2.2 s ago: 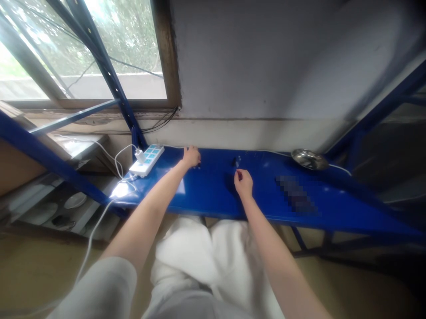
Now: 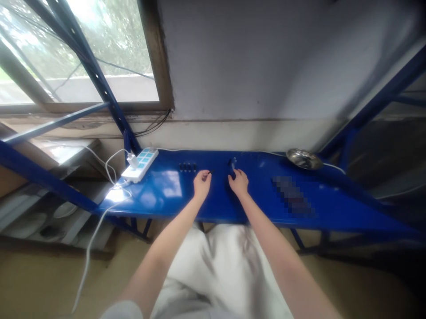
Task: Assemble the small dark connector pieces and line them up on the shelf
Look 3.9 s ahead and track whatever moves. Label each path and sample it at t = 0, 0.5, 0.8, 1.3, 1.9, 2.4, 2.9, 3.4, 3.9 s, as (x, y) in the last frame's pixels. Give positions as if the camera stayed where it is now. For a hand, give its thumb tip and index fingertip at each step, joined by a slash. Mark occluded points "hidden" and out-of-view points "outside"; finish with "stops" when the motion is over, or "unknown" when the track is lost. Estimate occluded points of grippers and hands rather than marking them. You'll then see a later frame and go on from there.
small dark connector housing: (205, 176) (205, 177) (205, 177) (206, 176) (206, 175) (211, 179) (214, 181) (211, 163) (200, 166)
thin connector insert with a pale stem: (232, 166) (231, 166) (229, 163) (219, 174) (218, 174) (218, 178) (217, 181) (212, 166) (200, 169)
left hand: (209, 175)/(209, 173) (207, 178)/(208, 175) (206, 178)/(207, 175) (206, 178)/(207, 175) (205, 178)/(207, 173) (212, 180)/(213, 177) (217, 182)/(217, 179) (212, 161)/(212, 162) (201, 165)/(201, 164)
right hand: (230, 174)/(232, 170) (227, 171)/(228, 169) (230, 170)/(228, 170) (227, 172)/(225, 175) (225, 172)/(224, 175) (223, 173)/(220, 171) (225, 180)/(222, 172) stops

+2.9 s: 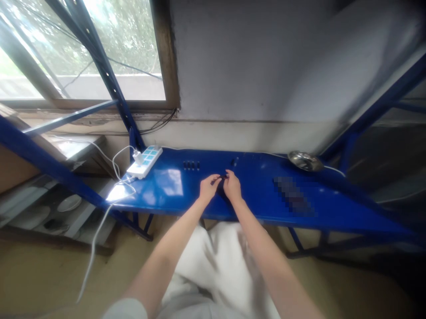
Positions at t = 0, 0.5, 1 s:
small dark connector housing: (218, 179) (215, 162) (204, 164)
thin connector insert with a pale stem: (221, 179) (216, 164) (204, 167)
left hand: (220, 180)/(221, 177) (216, 160)/(216, 161) (205, 163)/(205, 163)

